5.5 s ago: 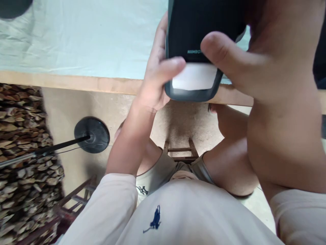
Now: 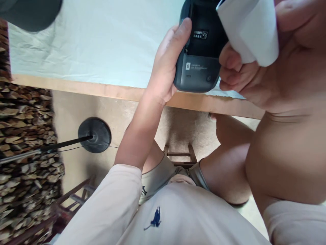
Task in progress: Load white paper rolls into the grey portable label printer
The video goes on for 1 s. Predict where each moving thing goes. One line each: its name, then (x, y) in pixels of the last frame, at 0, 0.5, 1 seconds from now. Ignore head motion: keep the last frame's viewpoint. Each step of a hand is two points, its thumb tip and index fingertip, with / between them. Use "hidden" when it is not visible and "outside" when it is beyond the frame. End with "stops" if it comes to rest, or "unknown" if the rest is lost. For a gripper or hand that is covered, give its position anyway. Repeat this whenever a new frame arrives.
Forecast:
white paper roll with wide black core: (249, 29) (232, 28) (217, 28)

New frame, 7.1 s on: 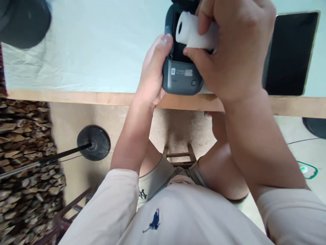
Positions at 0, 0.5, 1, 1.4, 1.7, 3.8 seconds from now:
grey portable label printer: (183, 58) (179, 53) (174, 46) (183, 50) (191, 56) (179, 46)
white paper roll with narrow core: (196, 31) (183, 41) (173, 30) (184, 27) (195, 39) (177, 67)
right hand: (190, 55)/(197, 29) (198, 40)/(191, 33) (191, 58)/(180, 49) (201, 47)/(188, 32) (198, 59)/(197, 30) (205, 47)/outside

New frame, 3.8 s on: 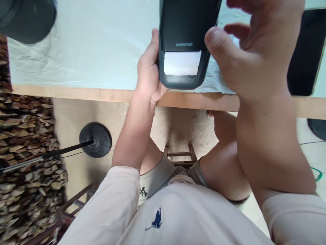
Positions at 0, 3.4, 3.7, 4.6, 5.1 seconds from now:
grey portable label printer: (185, 41) (185, 40) (189, 52) (196, 40) (189, 43)
white paper roll with wide black core: hidden (241, 15) (201, 18) (198, 54) (185, 77)
white paper roll with narrow core: (182, 63) (287, 11) stops
left hand: (160, 29)/(188, 29) (160, 27)/(175, 44) (179, 33)/(193, 37) (190, 61)/(195, 32) (183, 44)/(182, 29)
right hand: (214, 41)/outside (230, 43)/(253, 19) (214, 44)/(218, 23) unknown

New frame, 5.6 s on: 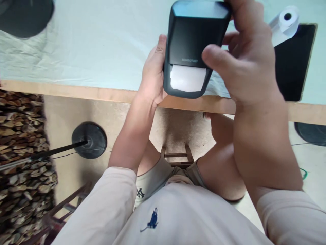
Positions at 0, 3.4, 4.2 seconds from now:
white paper roll with wide black core: (188, 78) hidden (232, 45)
white paper roll with narrow core: (283, 26) (186, 54) (183, 79)
left hand: (168, 36)/(185, 39) (173, 41)/(184, 47) (179, 43)/(197, 39)
right hand: (207, 57)/outside (194, 69)/(189, 61) (213, 30)/outside

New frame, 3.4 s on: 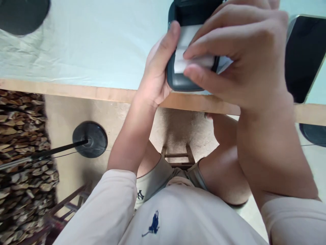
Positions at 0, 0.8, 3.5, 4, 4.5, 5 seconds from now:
grey portable label printer: (193, 41) (195, 47) (197, 46) (198, 50) (199, 57) (206, 42)
white paper roll with wide black core: hidden (243, 37) (243, 37) (266, 17) (217, 42) (207, 58)
white paper roll with narrow core: (190, 49) (185, 77) hidden hidden (308, 19) (308, 19)
left hand: (175, 35)/(187, 42) (181, 36)/(202, 31) (161, 36)/(176, 47) unknown
right hand: (199, 66)/(193, 57) (224, 19)/outside unknown

